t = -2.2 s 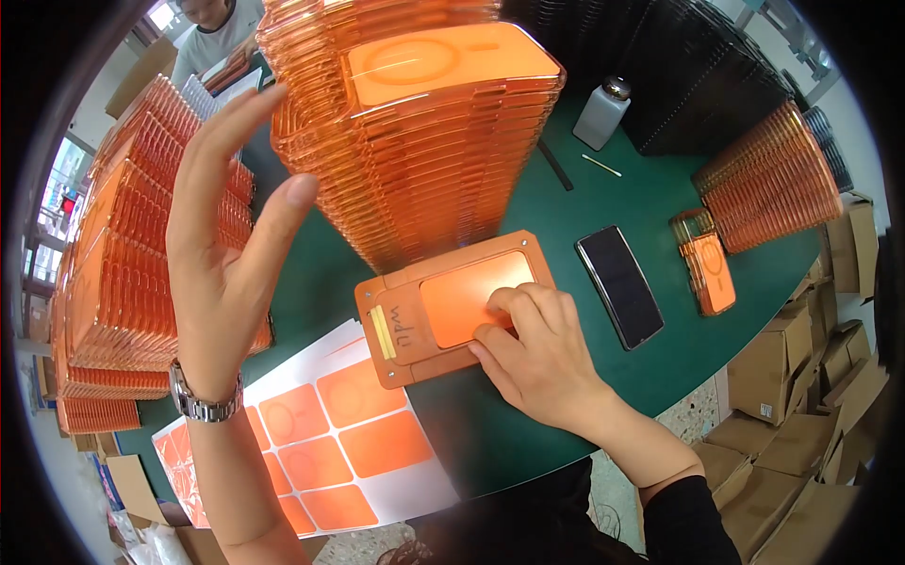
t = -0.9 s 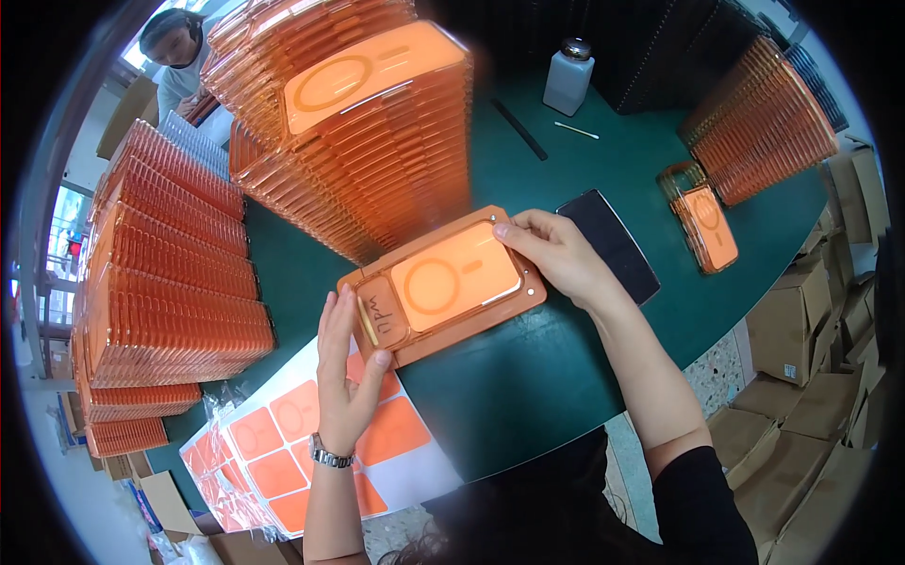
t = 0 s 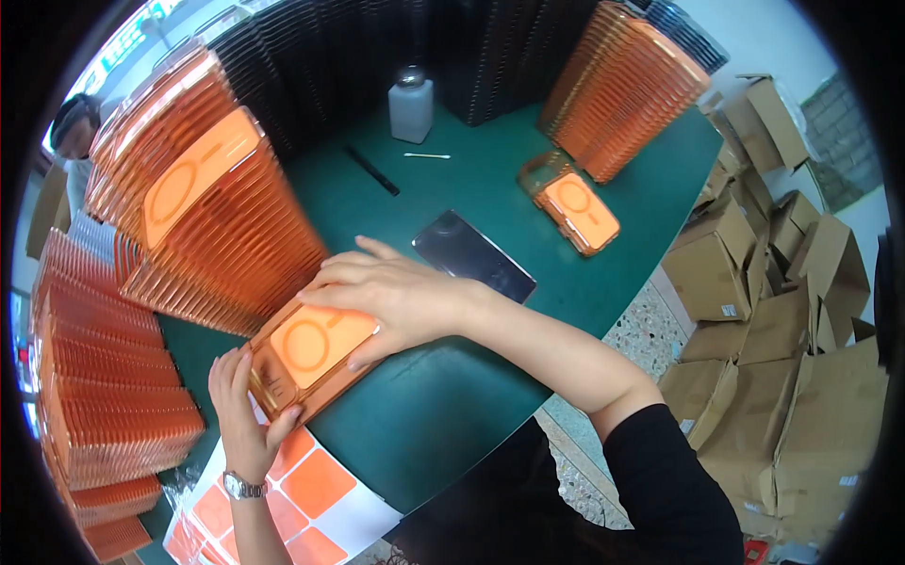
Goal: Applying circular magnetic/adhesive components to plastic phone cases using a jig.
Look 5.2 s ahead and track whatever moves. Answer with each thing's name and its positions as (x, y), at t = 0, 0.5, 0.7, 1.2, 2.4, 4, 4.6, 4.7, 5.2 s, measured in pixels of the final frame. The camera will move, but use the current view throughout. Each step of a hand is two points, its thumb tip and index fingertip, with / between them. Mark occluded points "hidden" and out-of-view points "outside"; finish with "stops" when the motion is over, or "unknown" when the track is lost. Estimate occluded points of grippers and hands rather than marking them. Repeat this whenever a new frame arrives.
clear orange phone case: (314, 343) (579, 164) (573, 194) (579, 211) stops
clear orange phone case: (195, 184) (195, 184) (195, 184) (195, 184) (195, 184) (283, 349) (290, 342) (304, 340) (316, 338)
orange adhesive pad: (317, 483) (317, 483) (317, 483) (317, 483) (331, 324) (356, 323) (356, 323) hidden hidden
left hand: (302, 410)/(245, 348) (299, 474)/(238, 430) (318, 496)/(266, 464) (256, 480)/(230, 454) (162, 363)/(122, 320) (265, 427)/(261, 418) (284, 412)/(264, 401) (290, 409)/(271, 396) (277, 392)/(247, 359)
right hand: (360, 366)/(305, 297) (578, 188)/(618, 162) (574, 218)/(613, 190) (421, 418)/(405, 410) (358, 370)/(344, 350) (383, 256)/(382, 251) (360, 253)/(367, 272) (357, 253)/(365, 273) (353, 271)/(371, 276)

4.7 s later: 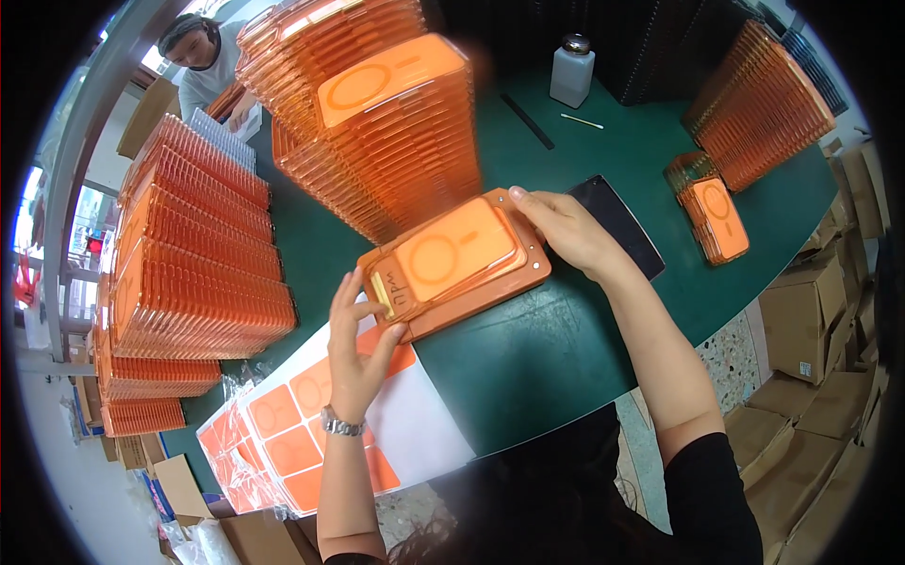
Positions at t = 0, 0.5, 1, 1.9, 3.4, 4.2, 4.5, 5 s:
clear orange phone case: (441, 257) (454, 259) (452, 262) (709, 240) (710, 196) (718, 213) stops
orange adhesive pad: (394, 356) (394, 356) (394, 356) (394, 356) (394, 356) (394, 356) (394, 356) (383, 399)
white sticker backing sheet: (365, 427) (365, 427) (365, 427) (365, 427) (365, 427) (358, 451) stops
left hand: (397, 326)/(382, 308) (390, 306)/(364, 269) (407, 327)/(369, 261) (414, 448)/(389, 399) (443, 452)/(415, 411) (344, 423)/(334, 394) (346, 404)/(331, 376) (366, 416)/(370, 383)
right hand: (512, 189)/(508, 214) (500, 207)/(512, 218) (516, 284)/(500, 197) (781, 332)/(648, 245) (702, 225)/(729, 207) (379, 384)/(356, 380) (376, 380)/(359, 379) (382, 374)/(368, 369)

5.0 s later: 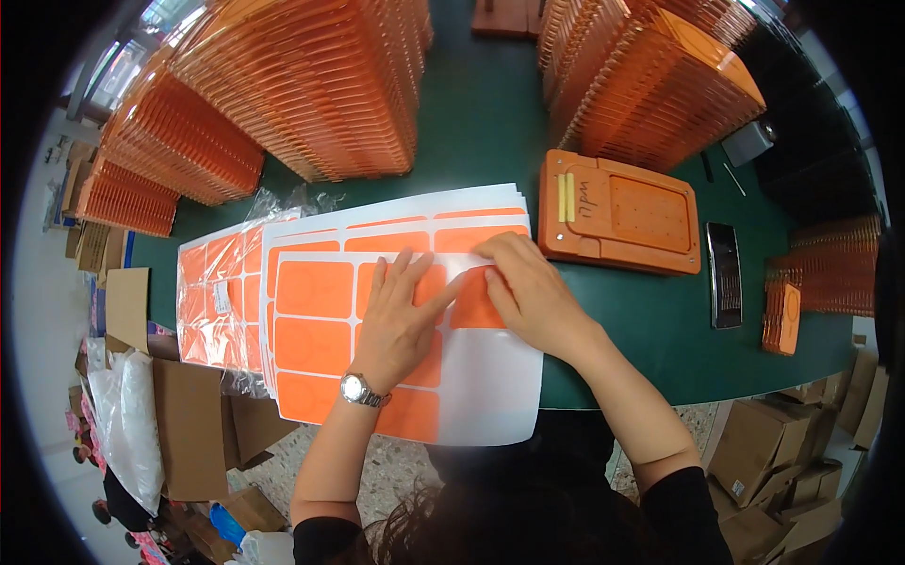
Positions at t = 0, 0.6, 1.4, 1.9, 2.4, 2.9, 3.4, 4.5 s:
clear orange phone case: (700, 59) (700, 59) (700, 59) (720, 57) (620, 199) (625, 210) (626, 210) (805, 312)
orange adhesive pad: (478, 301) (652, 230) (633, 216) (629, 207) (661, 243) hidden hidden (784, 331)
white sticker backing sheet: (410, 346) (437, 340) (452, 342) stops
left hand: (423, 312)/(460, 278) (438, 258)/(449, 225) (623, 48)/(614, 23) (545, 14)/(559, 22) (538, 228)/(542, 218) (550, 221)/(529, 163) (550, 240)/(549, 160) (498, 384)/(510, 332)
right hand: (496, 274)/(485, 261) (672, 282)/(673, 233) (615, 267)/(637, 238) (610, 247)/(619, 228) (709, 212)/(696, 203) (676, 195)/(661, 208) (657, 261)/(675, 191) (801, 414)/(779, 309)

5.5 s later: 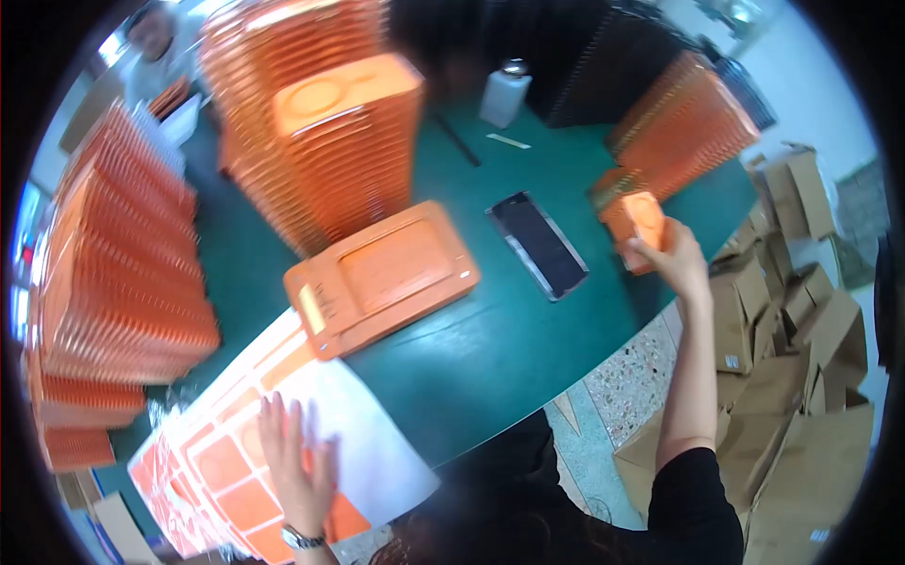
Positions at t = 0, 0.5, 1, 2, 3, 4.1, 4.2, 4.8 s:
clear orange phone case: (335, 96) (335, 96) (335, 96) (335, 96) (302, 125) (394, 270) (392, 271) (385, 274)
orange adhesive pad: (297, 479) (297, 479) (297, 479) (403, 260) (397, 263) hidden hidden hidden
left hand: (325, 440)/(304, 401) (246, 416)/(239, 394) (265, 415)/(261, 398) (221, 251)/(204, 204) (174, 280)/(173, 260) (331, 323)/(294, 282) (333, 323)/(298, 281) (352, 338)/(315, 264)
right hand: (638, 242)/(663, 221) (326, 468)/(309, 459) (307, 459)/(299, 453) (430, 309)/(425, 289) (400, 304)/(411, 299) (438, 219)/(442, 233) (438, 221)/(442, 231) (419, 299)/(394, 217)

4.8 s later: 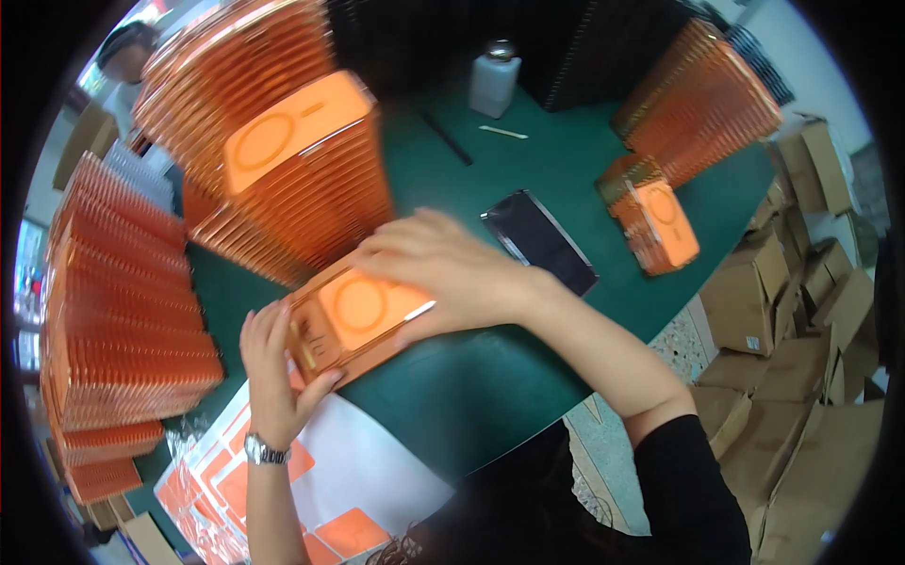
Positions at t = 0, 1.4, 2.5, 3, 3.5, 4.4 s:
clear orange phone case: (359, 307) (664, 221) stops
clear orange phone case: (286, 138) (286, 138) (286, 138) (286, 138) (286, 138) (368, 298)
orange adhesive pad: (351, 534) (351, 534) (320, 432) (377, 291) (375, 295) hidden
left hand: (337, 372)/(287, 305) (285, 437)/(276, 417) (274, 448)/(261, 424) (203, 296)/(184, 253) (224, 242)/(212, 213) (330, 376)/(323, 364)
right hand: (398, 330)/(360, 246) (363, 526)/(348, 516) (380, 402)/(362, 400) (418, 316)/(403, 305) (413, 327)/(404, 317) (442, 232)/(439, 222)

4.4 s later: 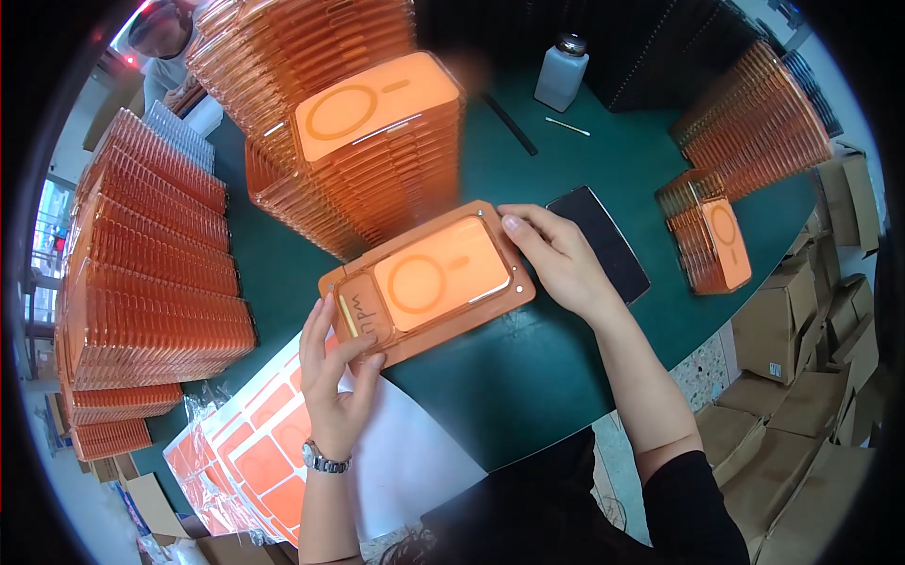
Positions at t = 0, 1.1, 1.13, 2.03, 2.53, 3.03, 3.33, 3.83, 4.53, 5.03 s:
clear orange phone case: (426, 278) (419, 289) (419, 287) (710, 224) (725, 238) stops
orange adhesive pad: (313, 432) (313, 432) (313, 432) (313, 432) (313, 432) (313, 432) (310, 439) (288, 457) (445, 274) (431, 274)
white sticker backing sheet: (365, 463) (365, 463) (365, 463) (344, 478) (346, 465) (342, 469) (338, 471) (352, 472) (356, 459) (356, 459)
left hand: (373, 355)/(368, 343) (388, 353)/(351, 273) (387, 352)/(345, 274) (433, 480)/(435, 451) (269, 450)/(244, 426) (276, 446)/(253, 422) (291, 448)/(291, 432) (301, 446)/(293, 435) (254, 225)/(233, 177) (273, 198)/(268, 177)
right hand: (510, 220)/(505, 209) (473, 325)/(444, 223) (464, 326)/(433, 225) (704, 242)/(732, 233) (350, 456)/(327, 453) (294, 428)/(276, 429) (295, 424)/(281, 422) (314, 459)/(294, 460) (451, 346)/(445, 314) (422, 321)/(433, 318)

